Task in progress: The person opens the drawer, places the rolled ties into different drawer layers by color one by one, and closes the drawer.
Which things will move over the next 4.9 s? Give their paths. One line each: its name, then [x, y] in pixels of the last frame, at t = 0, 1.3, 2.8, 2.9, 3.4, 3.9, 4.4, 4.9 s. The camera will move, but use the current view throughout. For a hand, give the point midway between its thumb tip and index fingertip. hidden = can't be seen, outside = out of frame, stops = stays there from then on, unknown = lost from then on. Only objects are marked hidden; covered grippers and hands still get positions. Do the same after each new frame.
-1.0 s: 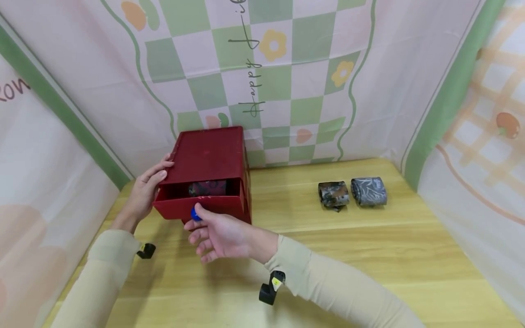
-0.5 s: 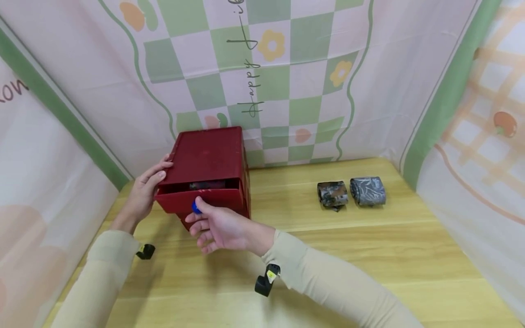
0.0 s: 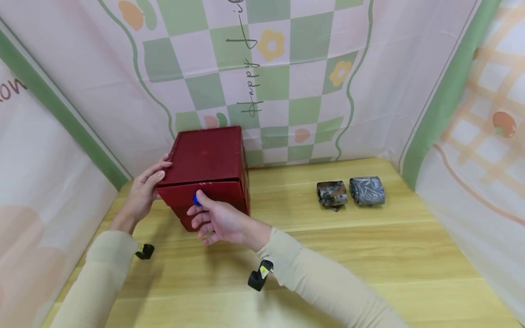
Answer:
red drawer with blue knob: [185, 212] [185, 212] [185, 212] [201, 209] [202, 209] [203, 209] [205, 209] [206, 214]
right hand: [203, 203] [206, 201] [214, 218] [214, 217] [214, 217] [215, 218] [214, 220] [214, 223]

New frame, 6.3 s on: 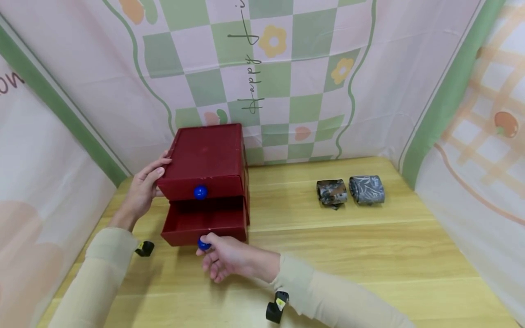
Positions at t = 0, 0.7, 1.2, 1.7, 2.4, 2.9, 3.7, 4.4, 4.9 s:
red drawer with blue knob: [205, 226] [203, 236] [203, 239] stops
right hand: [209, 248] [205, 271] [206, 277] [203, 281] [204, 282] [209, 299] [266, 227] [325, 171] [342, 170]

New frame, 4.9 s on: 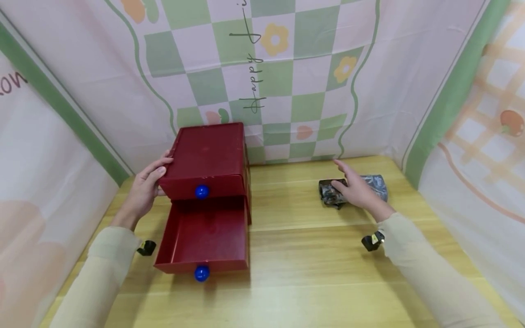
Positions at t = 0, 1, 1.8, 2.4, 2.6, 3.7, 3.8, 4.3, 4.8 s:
rolled brown floral tie: [331, 192] [333, 197] [332, 198] [330, 200] [330, 200] [329, 202] [328, 203] [324, 204] [319, 203]
right hand: [344, 170] [346, 183] [344, 189] [340, 193] [339, 193] [338, 194] [337, 195] [334, 195] [330, 195]

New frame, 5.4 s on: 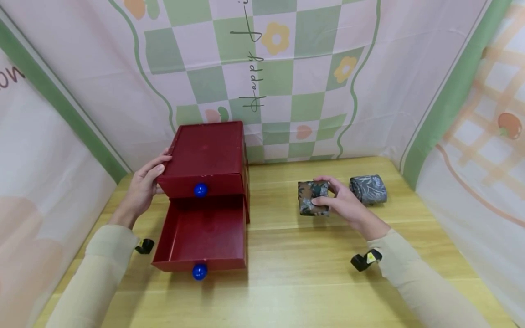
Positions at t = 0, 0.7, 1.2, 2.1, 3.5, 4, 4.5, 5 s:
rolled brown floral tie: [313, 198] [300, 197] [291, 199] [263, 201] [209, 224] [201, 232] [190, 231] [192, 235]
right hand: [324, 190] [311, 189] [303, 190] [273, 192] [213, 215] [206, 225] [196, 223] [197, 229]

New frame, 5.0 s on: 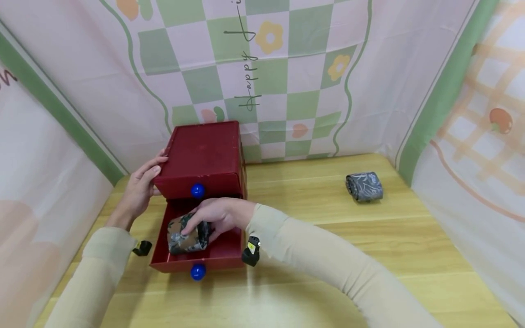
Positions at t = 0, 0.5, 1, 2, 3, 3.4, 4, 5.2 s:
right hand: [194, 228] [196, 227] [200, 224] [200, 227] [190, 238] [177, 279] [190, 305] [198, 280]

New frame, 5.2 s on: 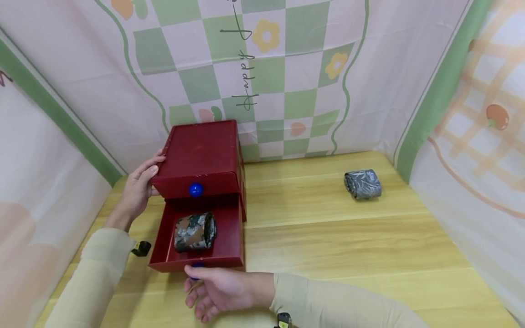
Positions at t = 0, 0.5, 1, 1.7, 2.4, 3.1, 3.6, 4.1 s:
red drawer with blue knob: [199, 241] [197, 239] [199, 233] [200, 226] [201, 220] [203, 213] [203, 209] [203, 204]
right hand: [198, 280] [196, 277] [199, 263] [202, 246] [203, 235] [206, 225] [207, 217] [208, 211]

